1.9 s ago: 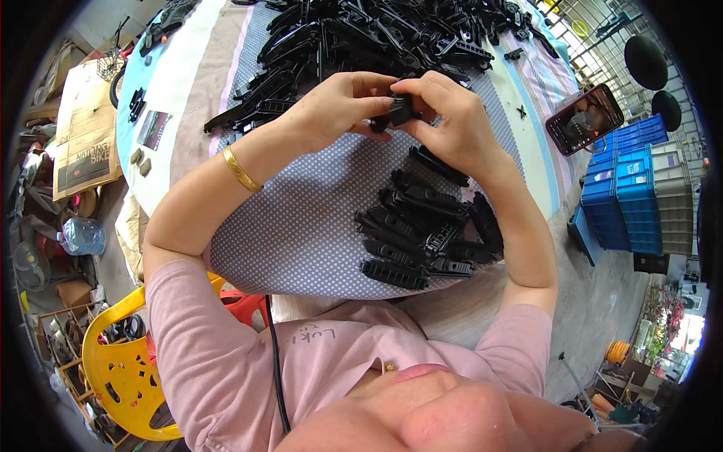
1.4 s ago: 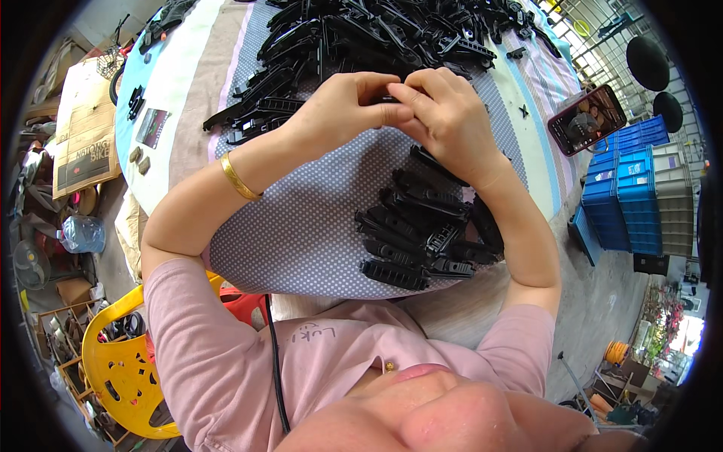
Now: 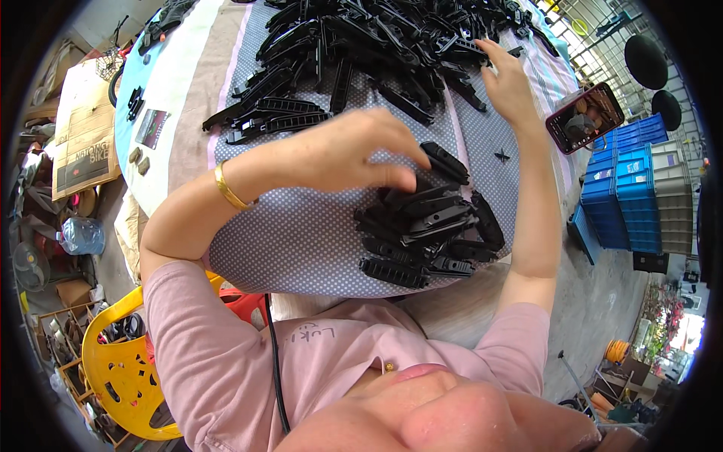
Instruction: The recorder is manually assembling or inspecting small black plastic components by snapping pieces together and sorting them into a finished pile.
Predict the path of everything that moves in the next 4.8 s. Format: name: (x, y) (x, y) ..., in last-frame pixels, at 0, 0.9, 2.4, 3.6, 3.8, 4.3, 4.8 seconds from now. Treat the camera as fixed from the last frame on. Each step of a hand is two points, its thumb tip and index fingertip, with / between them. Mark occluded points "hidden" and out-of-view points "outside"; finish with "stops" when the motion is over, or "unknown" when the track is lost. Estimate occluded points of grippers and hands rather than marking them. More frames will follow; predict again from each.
black plastic base piece: (340, 86) (375, 82) (388, 79) hidden hidden hidden hidden
black plastic cover piece: hidden (452, 37) (402, 80) (401, 165) stops
black plastic base piece: hidden hidden hidden (384, 81) (382, 77) (372, 64) (393, 86)
black plastic cover piece: hidden hidden hidden (482, 66) (465, 38) (398, 71) (402, 84)
left hand: (402, 176)/(414, 147) (378, 84)/(382, 63) (387, 94)/(396, 63) (387, 78)/(400, 75) (386, 75)/(398, 71) (380, 91)/(378, 64) (386, 89)/(388, 63)
right hand: (476, 65)/(475, 43) (469, 56)/(473, 47) (403, 112)/(409, 77) (480, 70)/(482, 56) (472, 63)/(474, 38) (410, 98)/(407, 65) (394, 113)/(399, 75)

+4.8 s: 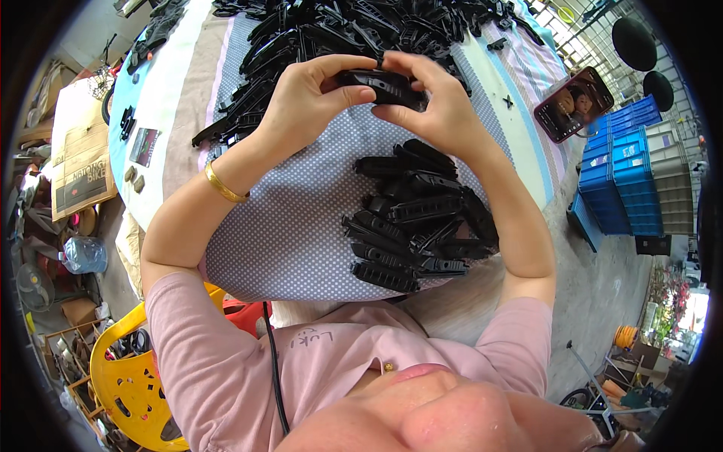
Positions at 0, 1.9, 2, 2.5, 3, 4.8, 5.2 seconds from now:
black plastic cover piece: (384, 86) (400, 164) stops
black plastic base piece: hidden (381, 73) (379, 70) (396, 81) (401, 72) hidden hidden
black plastic cover piece: hidden (411, 70) (403, 72) (409, 80) (409, 71) (405, 147) (405, 147)
left hand: (367, 92)/(369, 66) (383, 74)/(389, 61) (384, 80)/(387, 61) (386, 80)/(389, 59) (393, 81)/(400, 51) (383, 90)/(385, 60) (393, 82)/(394, 55)
right hand: (377, 116)/(380, 77) (396, 87)/(405, 58) (391, 88)/(400, 63) (392, 91)/(400, 61) (407, 95)/(410, 61) (391, 93)/(401, 45) (386, 92)/(404, 40)

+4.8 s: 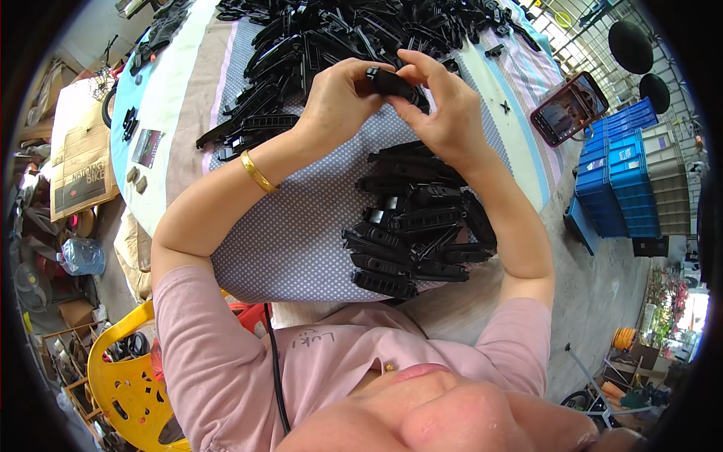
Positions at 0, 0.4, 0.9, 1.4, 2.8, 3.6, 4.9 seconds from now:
black plastic cover piece: (395, 86) (402, 84) (399, 80) (404, 101) (395, 175) stops
black plastic base piece: hidden hidden hidden hidden (368, 87) (381, 90) (401, 136)
black plastic cover piece: hidden hidden hidden hidden (400, 94) (392, 89) (406, 132)
left hand: (383, 96)/(386, 66) (394, 88)/(394, 62) (389, 87)/(397, 59) (395, 108)/(403, 86) (370, 66)/(382, 80) (386, 108)/(383, 81) (394, 134)/(410, 115)
right hand: (392, 99)/(402, 52) (387, 97)/(405, 47) (392, 116)/(392, 75) (428, 74)/(422, 52) (398, 108)/(391, 80) (402, 104)/(396, 82) (461, 63)/(451, 42)

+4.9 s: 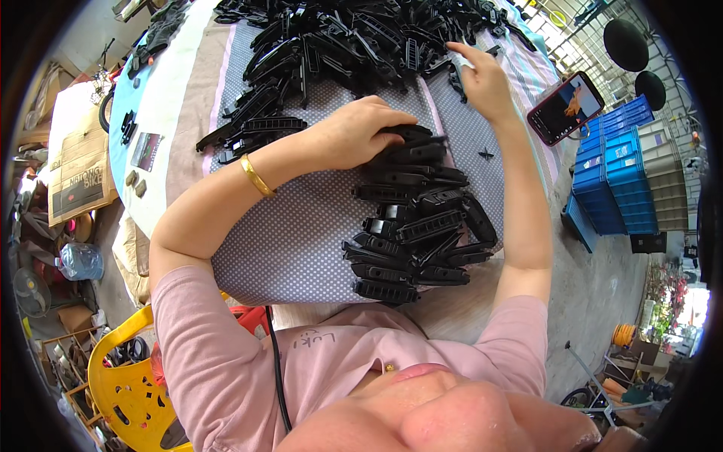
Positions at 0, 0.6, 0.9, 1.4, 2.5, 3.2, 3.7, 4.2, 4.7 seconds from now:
black plastic cover piece: hidden (434, 68) (410, 72) (387, 91) (398, 80) (398, 82) (399, 121) (401, 147) (401, 147)
black plastic base piece: hidden hidden hidden hidden hidden hidden (466, 116) (394, 88) (384, 105)
left hand: (393, 136)/(409, 117) (400, 129)/(400, 129) (397, 93)/(397, 81) (388, 100)/(390, 89) (379, 92)/(383, 61) (380, 93)/(395, 64) (391, 125)/(396, 108) (406, 103)/(406, 98) (392, 124)/(391, 113)
right hand: (458, 65)/(448, 45) (436, 76)/(438, 60) (410, 82)/(419, 62) (390, 101)/(389, 74) (401, 91)/(399, 68) (401, 109)/(405, 79) (448, 71)/(458, 57) (415, 66)/(413, 51) (380, 80)/(387, 58)

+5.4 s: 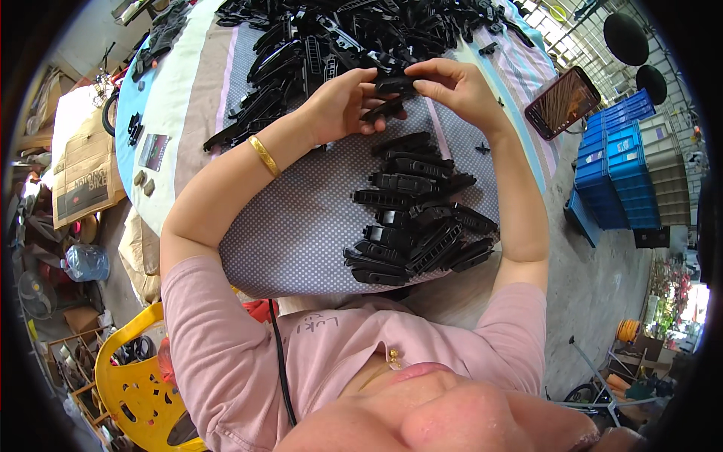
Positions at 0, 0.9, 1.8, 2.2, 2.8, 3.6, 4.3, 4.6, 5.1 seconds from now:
black plastic base piece: (382, 110) (375, 63) (393, 76) (390, 98) (382, 145) hidden hidden hidden hidden
black plastic cover piece: (394, 85) (394, 69) (405, 76) (398, 98) (389, 143) (390, 159) stops
black plastic base piece: hidden hidden hidden hidden hidden hidden hidden (314, 30) (377, 64)
black plastic cover piece: hidden hidden hidden hidden hidden hidden (437, 57) (416, 81) (415, 55)
left hand: (374, 70)/(396, 96) (376, 73)/(381, 49) (386, 86)/(388, 60) (381, 86)/(374, 48) (306, 133)/(290, 77) (343, 77)/(358, 44) (379, 95)/(396, 82) (337, 23)/(338, 11) (374, 52)/(385, 53)
right hand: (419, 83)/(409, 72) (406, 86)/(402, 59) (393, 105)/(398, 76) (403, 116)/(397, 95) (402, 153)/(392, 133) (439, 58)/(437, 41) (439, 53)/(446, 41) (414, 85)/(415, 68) (436, 61)/(434, 50)

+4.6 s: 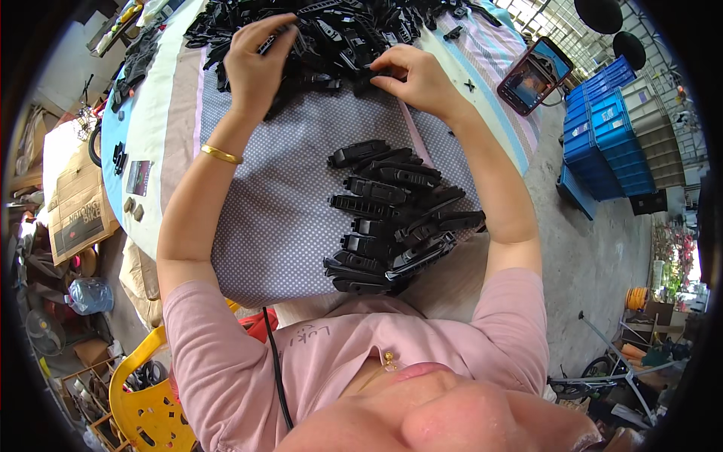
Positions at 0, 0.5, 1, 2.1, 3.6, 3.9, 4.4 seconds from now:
black plastic base piece: (269, 43) (334, 65) (337, 69) (353, 84) hidden hidden hidden
black plastic cover piece: (373, 75) (364, 49) (356, 51) (360, 81) (380, 136) stops
black plastic cover piece: hidden hidden hidden hidden hidden (406, 24) (410, 55)
left hand: (289, 32)/(290, 21) (328, 54)/(341, 53) (330, 51)/(342, 53) (344, 90)/(348, 71) (355, 109)/(359, 95) (353, 107)/(354, 93) (353, 85)/(340, 67)
right hand: (374, 80)/(373, 63) (389, 52)/(386, 41) (370, 72)/(365, 48) (360, 103)/(358, 70) (428, 29)/(428, 21) (405, 19)/(408, 6) (411, 49)/(407, 44)

